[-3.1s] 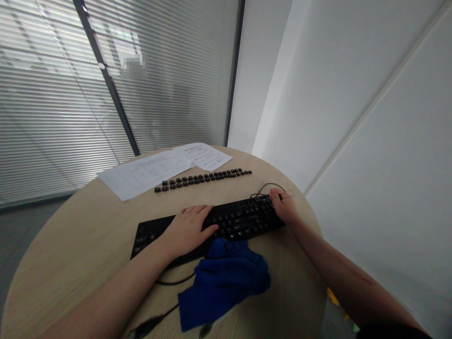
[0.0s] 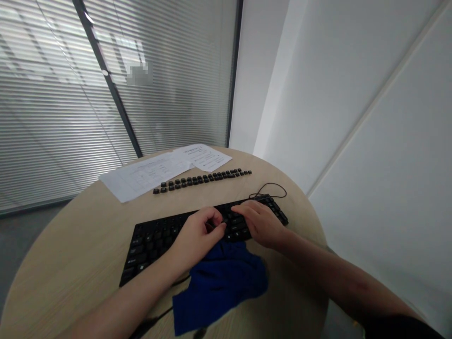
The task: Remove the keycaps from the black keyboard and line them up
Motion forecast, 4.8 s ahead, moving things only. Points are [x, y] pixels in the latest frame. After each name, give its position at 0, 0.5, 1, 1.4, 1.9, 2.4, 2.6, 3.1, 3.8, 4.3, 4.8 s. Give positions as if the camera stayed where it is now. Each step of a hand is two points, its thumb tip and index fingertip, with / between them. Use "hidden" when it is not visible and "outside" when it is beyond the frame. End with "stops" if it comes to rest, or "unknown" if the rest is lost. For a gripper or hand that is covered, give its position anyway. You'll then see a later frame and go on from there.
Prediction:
wire keycap puller: [242, 216] [239, 230] hidden hidden hidden [280, 162] [290, 173] [285, 185] [280, 188] [278, 188] [276, 188]
black keycap: [218, 223] [228, 227] [261, 175] [254, 172] stops
left hand: [224, 224]/[220, 228] [227, 231]/[227, 233] [215, 228]/[214, 210] [215, 234]/[216, 213] [214, 234]/[216, 215] [215, 233]/[216, 213] stops
right hand: [243, 217]/[231, 212] [232, 236]/[230, 229] [262, 176]/[262, 176] [255, 172]/[254, 172] [254, 173]/[253, 172] [285, 152]/[272, 155] [297, 161]/[284, 168] [288, 176]/[280, 183] [276, 184]/[273, 191] [275, 184]/[271, 190] [273, 186]/[269, 190]

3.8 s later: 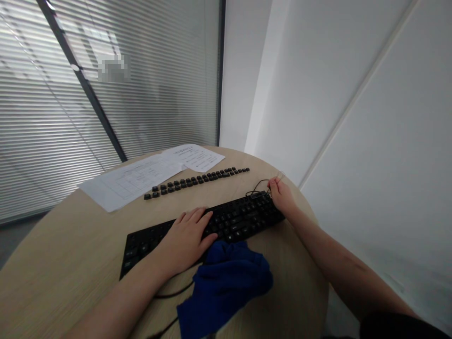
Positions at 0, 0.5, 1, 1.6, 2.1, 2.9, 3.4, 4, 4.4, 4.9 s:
wire keycap puller: [275, 185] [273, 185] [271, 185] [270, 185] [272, 187] [274, 187] [279, 184] [260, 209] [247, 227] [239, 229]
black keycap: hidden hidden hidden hidden hidden hidden hidden [244, 210] [228, 220] [221, 219]
left hand: [215, 233]/[212, 214] [215, 233]/[212, 214] [216, 233]/[213, 214] [215, 233]/[213, 214] [216, 233]/[213, 214] [215, 233]/[212, 216] [215, 233]/[212, 216] [222, 223]/[223, 217] [228, 227]/[225, 226] [223, 223]/[220, 227]
right hand: [271, 181]/[268, 188] [270, 181]/[267, 187] [268, 183]/[265, 187] [266, 184]/[264, 188] [267, 185]/[265, 191] [271, 183]/[268, 188] [279, 181]/[271, 183] [259, 210]/[255, 209] [251, 230]/[246, 233] [245, 236]/[238, 239]

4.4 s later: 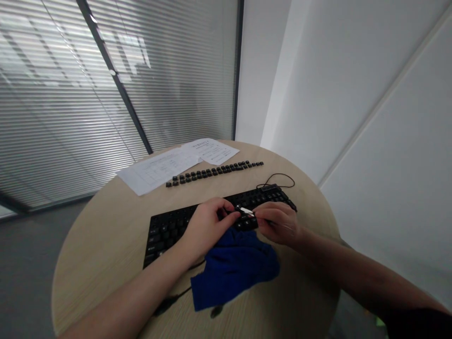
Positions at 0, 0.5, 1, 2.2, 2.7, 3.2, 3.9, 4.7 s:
wire keycap puller: [256, 216] [248, 217] [247, 213] [250, 213] [250, 214] [285, 165] [287, 156] [290, 144]
black keycap: [237, 208] [232, 207] [229, 203] [234, 212] [239, 215] [278, 168] [265, 161] [265, 161]
left hand: [238, 214]/[235, 213] [233, 211]/[230, 214] [229, 209]/[226, 210] [237, 216]/[232, 217] [239, 218]/[237, 219] [225, 214]/[226, 204] [221, 220]/[225, 207] [222, 219]/[224, 206]
right hand: [260, 219]/[254, 221] [253, 224]/[246, 226] [251, 217]/[244, 218] [244, 218]/[240, 206] [244, 217]/[243, 211] [278, 168]/[281, 168] [267, 164]/[266, 162] [296, 130]/[282, 140]

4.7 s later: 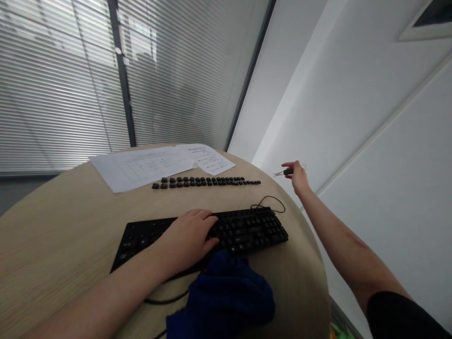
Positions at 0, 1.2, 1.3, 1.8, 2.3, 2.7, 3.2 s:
wire keycap puller: [288, 171] [285, 202] [284, 202] [284, 204] [282, 204] [282, 205] [279, 200]
right hand: [296, 160]/[281, 166] [285, 195]/[280, 202] [283, 195]/[280, 202] [280, 200]/[277, 203] [279, 199]/[275, 203] [279, 200]/[274, 203] [277, 197]/[273, 202]

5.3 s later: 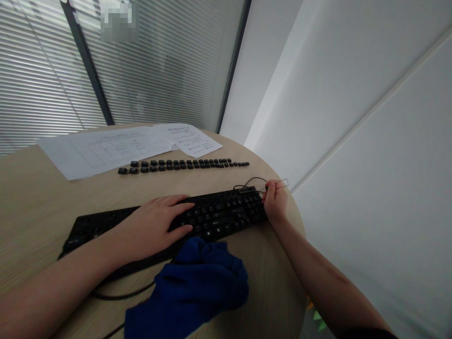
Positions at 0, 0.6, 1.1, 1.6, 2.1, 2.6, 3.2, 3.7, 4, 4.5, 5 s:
wire keycap puller: hidden hidden [270, 185] [266, 184] [269, 187] [272, 188] [272, 190] [259, 205] [246, 221] [229, 238] [222, 232]
black keycap: hidden hidden hidden hidden hidden hidden hidden hidden [224, 205] [209, 219] [205, 216]
left hand: [193, 226]/[194, 206] [192, 226]/[194, 206] [193, 227]/[195, 207] [192, 227]/[195, 207] [192, 226]/[194, 206] [192, 226]/[195, 206] [192, 226]/[194, 206] [191, 225]/[195, 205] [206, 219]/[207, 212] [211, 222]/[206, 223] [201, 220]/[196, 224]

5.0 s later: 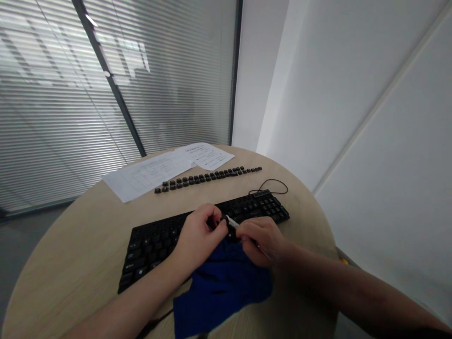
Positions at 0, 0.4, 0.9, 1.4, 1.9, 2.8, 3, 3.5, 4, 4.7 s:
wire keycap puller: [242, 231] [248, 208] [244, 231] [277, 183] hidden hidden hidden hidden hidden hidden
black keycap: [225, 218] [219, 216] [234, 231] [268, 188] [264, 167] stops
black wired keyboard: [211, 229] [211, 229] [211, 229] [211, 229] [211, 229] [211, 229] [211, 229] [212, 228] [216, 226] [225, 224]
left hand: [223, 222]/[219, 225] [224, 216]/[220, 221] [240, 235]/[233, 237] [222, 222]/[226, 218] [217, 234]/[219, 215] [218, 235]/[219, 215] [219, 236]/[220, 214] [213, 251]/[222, 212] [218, 248]/[227, 208] [227, 245]/[235, 210]
right hand: [247, 235]/[241, 240] [254, 217]/[243, 210] [240, 241]/[238, 230] [269, 188]/[269, 183] [267, 169]/[266, 168] [270, 170]/[269, 166] [274, 179]/[271, 175] [295, 199]/[283, 194] [304, 216]/[290, 206] [305, 232]/[297, 234]

